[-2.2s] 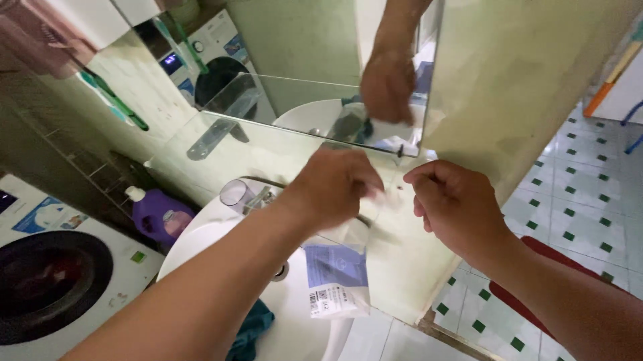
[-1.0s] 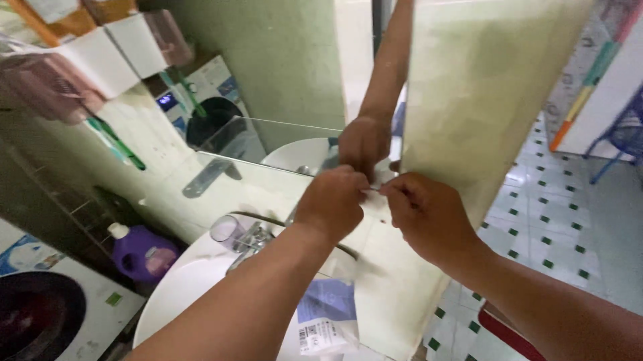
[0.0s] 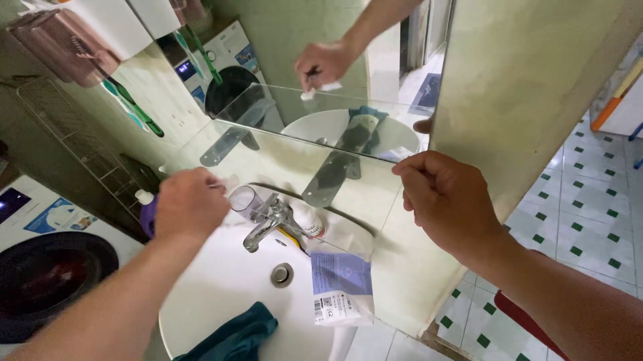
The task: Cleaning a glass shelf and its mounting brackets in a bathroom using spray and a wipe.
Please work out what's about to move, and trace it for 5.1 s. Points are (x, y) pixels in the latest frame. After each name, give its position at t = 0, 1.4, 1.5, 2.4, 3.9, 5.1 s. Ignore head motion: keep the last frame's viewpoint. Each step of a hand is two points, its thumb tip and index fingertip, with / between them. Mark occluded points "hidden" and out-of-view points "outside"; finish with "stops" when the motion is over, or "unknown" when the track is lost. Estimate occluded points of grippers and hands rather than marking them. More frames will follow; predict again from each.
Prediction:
small white wipe: (227, 185) (225, 179) (238, 168) hidden (336, 205) hidden
left hand: (222, 188)/(217, 187) (217, 162)/(205, 171) (236, 158)/(231, 165) (353, 175)/(347, 172) (316, 206)/(329, 197) (303, 155)/(305, 158)
right hand: (406, 175)/(395, 179) (407, 176)/(399, 181) (408, 175)/(400, 179) (434, 160)/(425, 168) (407, 168)/(397, 173) (405, 168)/(399, 170)

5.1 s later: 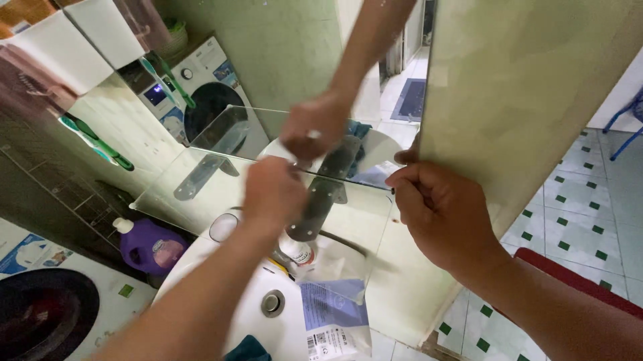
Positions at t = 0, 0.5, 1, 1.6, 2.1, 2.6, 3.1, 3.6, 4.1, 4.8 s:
small white wipe: hidden (222, 187) (332, 225) (369, 235) (360, 230) (351, 224) (209, 203) (194, 194) (182, 185) hidden
left hand: (291, 174)/(294, 176) (222, 191)/(222, 187) (318, 234)/(324, 234) (353, 244)/(362, 243) (277, 204)/(277, 194) (333, 236)/(329, 212) (201, 209)/(204, 203) (189, 190)/(187, 193) (175, 180)/(172, 178) (284, 188)/(291, 185)
right hand: (398, 186)/(392, 189) (400, 185)/(391, 190) (383, 189)/(375, 195) (376, 181)/(368, 186) (381, 180)/(373, 187) (378, 182)/(370, 190) (366, 195)/(359, 196) (354, 199)/(348, 199) stops

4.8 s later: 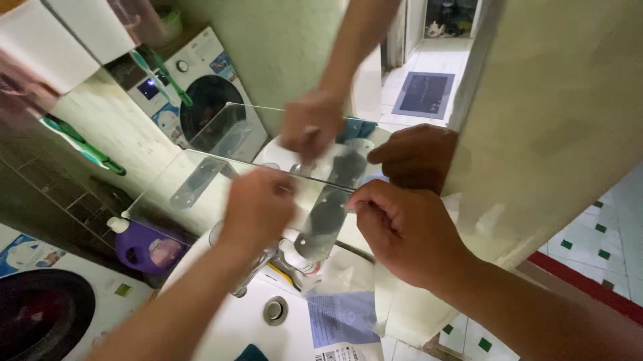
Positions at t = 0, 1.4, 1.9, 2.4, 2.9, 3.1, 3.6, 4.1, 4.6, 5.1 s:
small white wipe: hidden (159, 208) (264, 239) (188, 203) (223, 206) (165, 188) (326, 236) (182, 164) (249, 186) (367, 183)
left hand: (285, 194)/(292, 190) (155, 203)/(149, 201) (243, 246)/(244, 242) (179, 200)/(177, 207) (212, 202)/(217, 201) (158, 181)/(152, 181) (304, 245)/(313, 232) (177, 162)/(174, 165) (239, 173)/(241, 169) (354, 204)/(359, 197)
right hand: (363, 209)/(356, 209) (366, 207)/(359, 207) (365, 209)/(360, 210) (369, 207)/(361, 207) (370, 208)/(362, 209) (370, 206)/(362, 207) (371, 212)/(361, 212) (372, 211)/(363, 209) (389, 220)/(366, 219) (474, 229)/(448, 228)

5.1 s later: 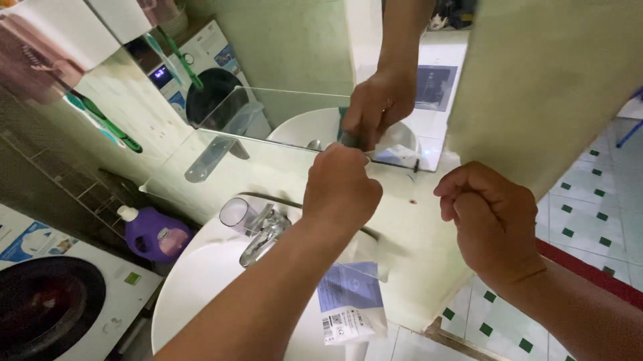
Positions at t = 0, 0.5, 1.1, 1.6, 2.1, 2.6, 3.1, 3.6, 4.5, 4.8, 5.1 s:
small white wipe: (368, 160) (396, 164) (366, 282) (347, 210) (335, 173) (390, 176) (362, 259) (401, 181) (370, 199) (377, 174) (364, 218)
left hand: (356, 180)/(361, 175) (378, 195)/(402, 179) (338, 270)/(368, 271) (330, 189)/(352, 184) (339, 180)/(340, 178) (379, 172)/(387, 169) (342, 253)/(360, 255) (386, 179)/(396, 179) (354, 198)/(365, 200) (364, 171)/(372, 171) (344, 209)/(360, 210)
right hand: (467, 199)/(443, 198) (470, 216)/(449, 218) (446, 216)/(428, 222) (347, 185)/(327, 184) (397, 165)/(380, 168) (432, 190)/(422, 198) (417, 204)/(407, 212) (418, 198)/(408, 209) (416, 200)/(407, 209) (420, 199)/(410, 209) (412, 197)/(402, 206)

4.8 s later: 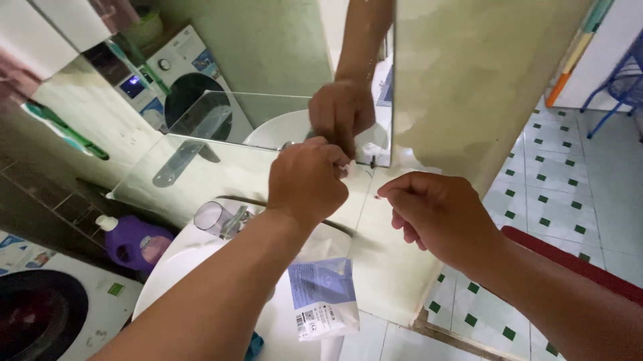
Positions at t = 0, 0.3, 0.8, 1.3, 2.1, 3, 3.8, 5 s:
small white wipe: (349, 169) (336, 212) (343, 193) hidden hidden hidden (312, 228) (222, 183)
left hand: (336, 167)/(344, 167) (316, 205)/(331, 205) (330, 197)/(335, 196) (311, 156)/(309, 160) (285, 163)/(284, 162) (271, 182)/(269, 183) (306, 232)/(306, 227) (221, 183)/(223, 182)
right hand: (389, 193)/(381, 203) (381, 191)/(373, 199) (370, 185)/(362, 194) (380, 182)/(372, 188) (392, 178)/(382, 184) (386, 184)/(379, 192) (379, 189)/(372, 198) (399, 185)/(390, 192)

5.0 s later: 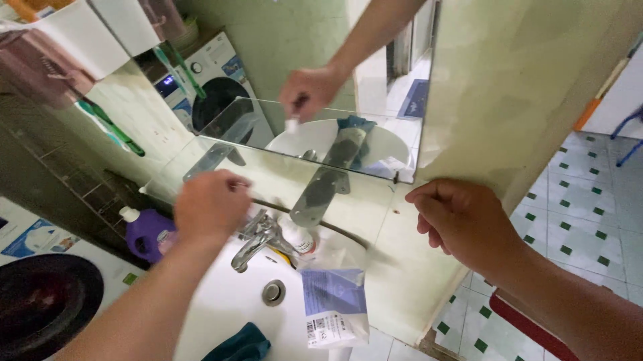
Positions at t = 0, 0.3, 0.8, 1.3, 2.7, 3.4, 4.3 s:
small white wipe: (244, 187) (281, 142) (392, 187) (381, 237) (350, 253) hidden (268, 228)
left hand: (244, 187)/(245, 186) (288, 168)/(291, 162) (377, 184)/(385, 178) (359, 232)/(383, 231) (340, 246)/(352, 244) (344, 184)/(341, 184) (260, 219)/(259, 217)
right hand: (418, 200)/(409, 206) (416, 199)/(408, 208) (409, 196)/(401, 208) (409, 199)/(403, 208) (412, 201)/(403, 211) (407, 202)/(399, 212) (425, 186)/(415, 186)

